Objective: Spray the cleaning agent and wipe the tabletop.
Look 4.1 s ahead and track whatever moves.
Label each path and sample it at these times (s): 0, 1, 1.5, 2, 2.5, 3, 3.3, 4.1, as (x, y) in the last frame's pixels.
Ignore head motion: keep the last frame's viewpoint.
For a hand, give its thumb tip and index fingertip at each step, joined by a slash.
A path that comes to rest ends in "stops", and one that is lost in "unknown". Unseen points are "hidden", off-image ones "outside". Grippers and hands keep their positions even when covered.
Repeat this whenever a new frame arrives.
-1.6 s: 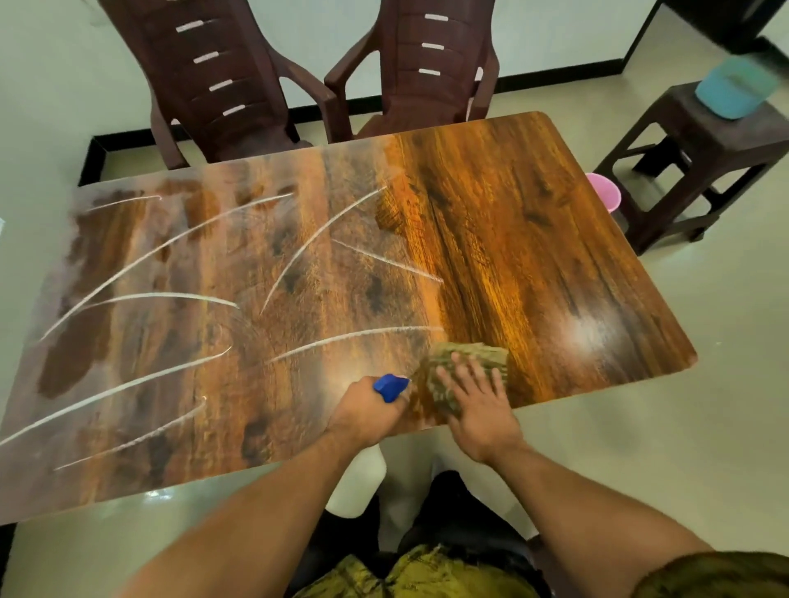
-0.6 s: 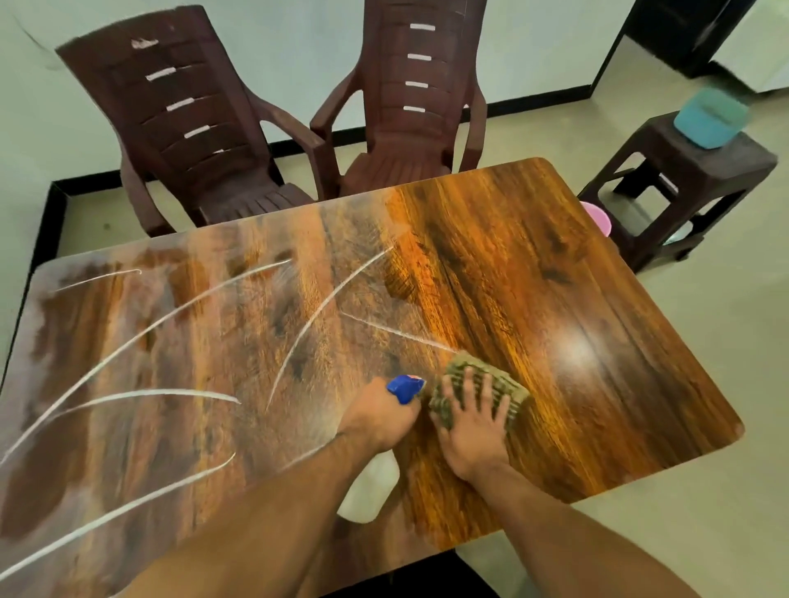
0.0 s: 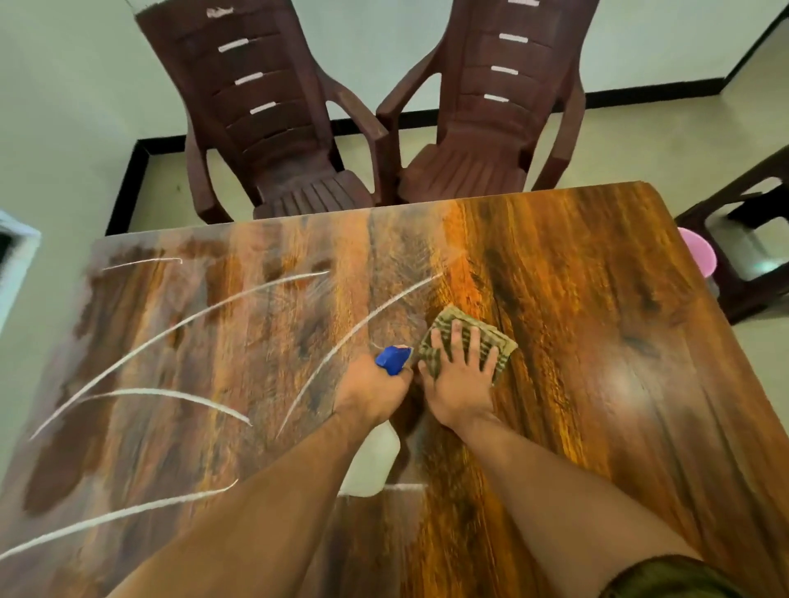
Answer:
white spray bottle with blue nozzle: (392, 360) (362, 237) (336, 247) (330, 342) (328, 472) (311, 577) outside outside
green checked cloth: (467, 346) (449, 235) (386, 221) (393, 290) (421, 444) (409, 576) outside (353, 562)
left hand: (408, 370)/(392, 379) (372, 246)/(360, 253) (351, 255)/(336, 264) (340, 347)/(327, 360) (341, 485)/(327, 494) outside outside outside
right hand: (424, 363)/(436, 326) (410, 241)/(422, 216) (371, 237)/(368, 213) (362, 317)/(364, 282) (376, 474)/(389, 425) outside/(385, 561) outside/(380, 592) outside/(334, 535)

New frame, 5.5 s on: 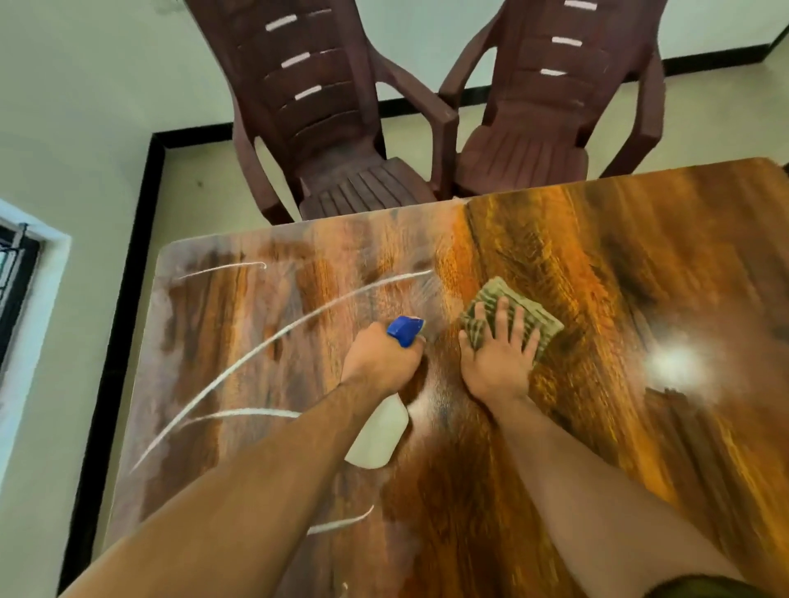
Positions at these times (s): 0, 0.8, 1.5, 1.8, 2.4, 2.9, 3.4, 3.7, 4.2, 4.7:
white spray bottle with blue nozzle: (404, 330) (383, 230) (361, 288) (356, 343) (326, 481) outside outside outside outside outside
green checked cloth: (509, 322) (487, 227) (401, 237) (424, 278) (418, 491) outside outside outside outside outside
left hand: (422, 337)/(400, 350) (397, 232)/(377, 239) (374, 294)/(362, 304) (368, 349)/(355, 361) (337, 497)/(313, 510) outside outside outside outside outside
right hand: (462, 335)/(479, 302) (441, 226)/(460, 205) (381, 268)/(372, 235) (392, 301)/(396, 267) (368, 547)/(382, 486) outside outside (401, 594)/(439, 555) outside outside

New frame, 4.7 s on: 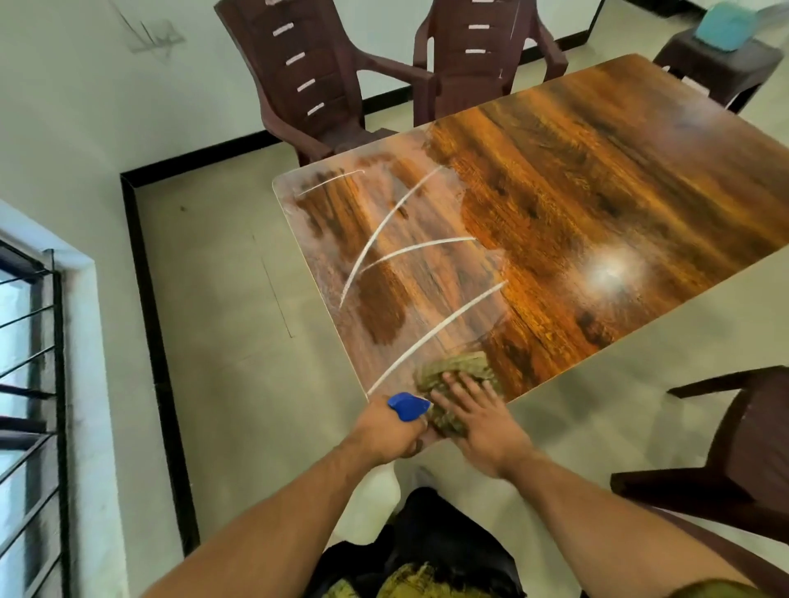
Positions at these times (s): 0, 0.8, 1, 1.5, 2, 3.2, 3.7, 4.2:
white spray bottle with blue nozzle: (408, 407) (407, 392) (392, 387) (361, 404) (337, 369) (402, 282) (422, 262) (430, 209)
green checked cloth: (457, 390) (525, 339) (525, 339) (515, 344) (461, 373) (454, 333) (479, 320) (497, 303)
left hand: (421, 423)/(411, 427) (428, 398)/(414, 404) (413, 391)/(404, 408) (380, 402)/(358, 421) (356, 372)/(326, 387) (409, 290)/(390, 296) (430, 272)/(413, 273) (434, 218)/(415, 215)
right hand: (447, 424)/(438, 384) (487, 349)/(509, 325) (486, 350)/(510, 326) (474, 345)/(503, 329) (422, 365)/(454, 355) (425, 335)/(453, 316) (450, 293)/(486, 297) (486, 271)/(514, 291)

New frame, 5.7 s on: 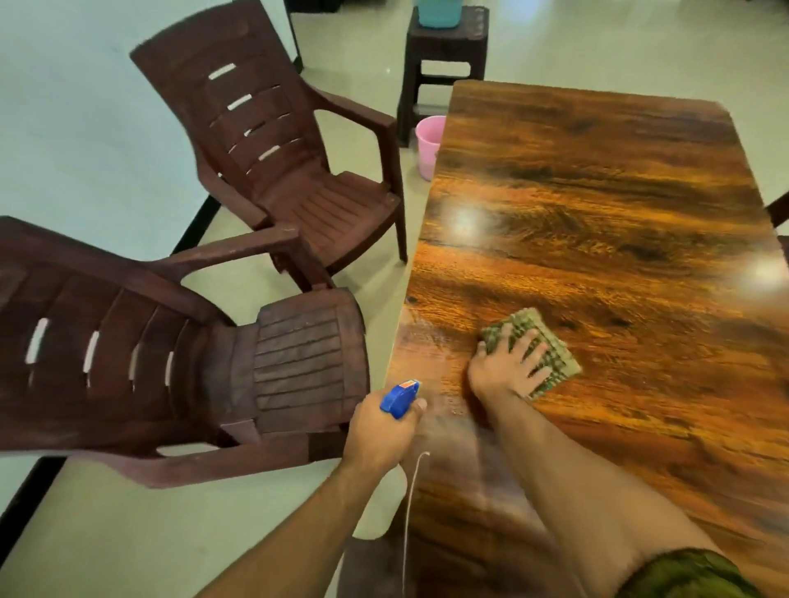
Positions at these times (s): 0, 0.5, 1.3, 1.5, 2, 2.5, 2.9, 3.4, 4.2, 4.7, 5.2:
white spray bottle with blue nozzle: (399, 399) (371, 413) (367, 543) outside outside outside outside outside outside (278, 578) outside
green checked cloth: (530, 353) (441, 327) (409, 408) (494, 487) outside outside (617, 577) outside (477, 573) (381, 470) outside
left hand: (421, 398)/(411, 414) (393, 411)/(376, 437) (393, 537)/(376, 570) outside outside outside outside outside outside (299, 579)/outside outside
right hand: (483, 344)/(511, 326) (401, 337)/(413, 311) (384, 436)/(384, 396) (450, 509)/(464, 462) outside outside (573, 593)/(582, 538) outside (419, 578)/(450, 530) (336, 493)/(356, 446) outside/(446, 593)

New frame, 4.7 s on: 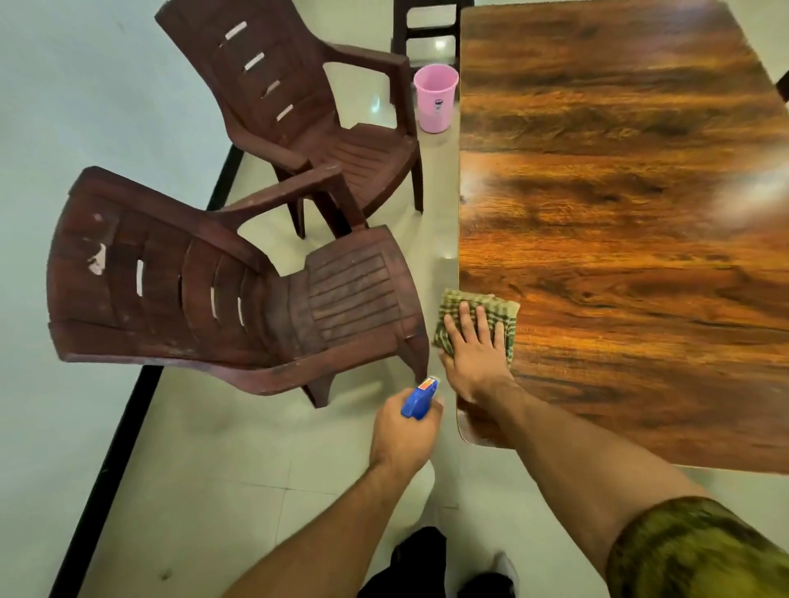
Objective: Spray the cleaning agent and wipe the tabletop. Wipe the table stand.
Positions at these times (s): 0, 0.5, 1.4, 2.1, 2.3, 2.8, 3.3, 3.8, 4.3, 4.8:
white spray bottle with blue nozzle: (419, 399) (486, 406) (534, 503) (460, 414) (456, 397) (460, 378) (494, 344) (484, 343) (474, 347) (474, 347)
green checked cloth: (477, 325) (574, 414) (579, 475) (492, 404) (490, 395) (506, 396) (530, 336) (538, 322) (522, 332) (531, 328)
left hand: (436, 398)/(421, 420) (505, 412)/(491, 427) (559, 505)/(548, 516) (474, 417)/(466, 420) (470, 398)/(463, 399) (472, 376)/(469, 377) (506, 341)/(503, 349) (497, 340)/(493, 345) (486, 344)/(483, 349) (486, 344)/(483, 346)
right hand: (442, 349)/(449, 313) (547, 458)/(549, 410) (604, 531)/(570, 516) (511, 413)/(499, 402) (502, 409)/(486, 384) (499, 394)/(502, 388) (536, 329)/(529, 328) (527, 333)/(546, 315) (501, 341)/(502, 323) (507, 335)/(509, 313)

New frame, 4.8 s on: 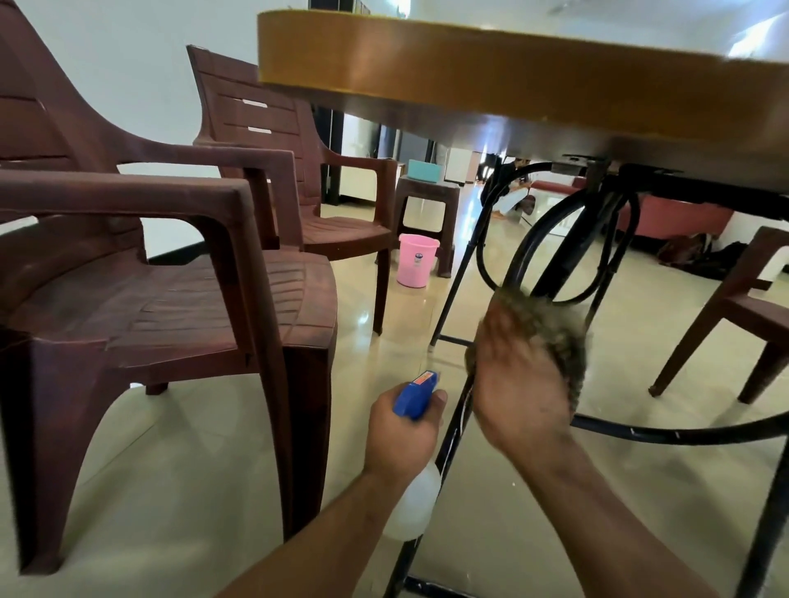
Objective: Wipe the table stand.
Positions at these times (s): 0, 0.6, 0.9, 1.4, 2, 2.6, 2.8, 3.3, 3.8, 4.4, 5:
white spray bottle with blue nozzle: (415, 396) (411, 411) (413, 435) (410, 494) (410, 523) (384, 551) (364, 574) (382, 558) (357, 574) (364, 564) (352, 595)
green checked cloth: (533, 345) (503, 358) (493, 386) (491, 394) (478, 403) (447, 487) (469, 428) (431, 557) (423, 526) outside (426, 554)
left hand: (441, 389)/(434, 401) (434, 410)/(427, 420) (436, 434)/(426, 451) (429, 498)/(419, 505) (430, 527)/(419, 540) (406, 550)/(402, 554) (386, 573)/(384, 583) (407, 558)/(403, 558) (381, 572)/(373, 584) (388, 562)/(380, 552) (376, 593)/(367, 596)
right hand: (484, 359)/(489, 315) (471, 394)/(470, 338) (466, 415)/(462, 363) (463, 432)/(454, 382) (458, 427)/(447, 381) (437, 521)/(415, 468) (454, 448)/(449, 390) (426, 582)/(402, 516) (406, 553)/(409, 487) outside/(380, 589) (420, 589)/(407, 532)

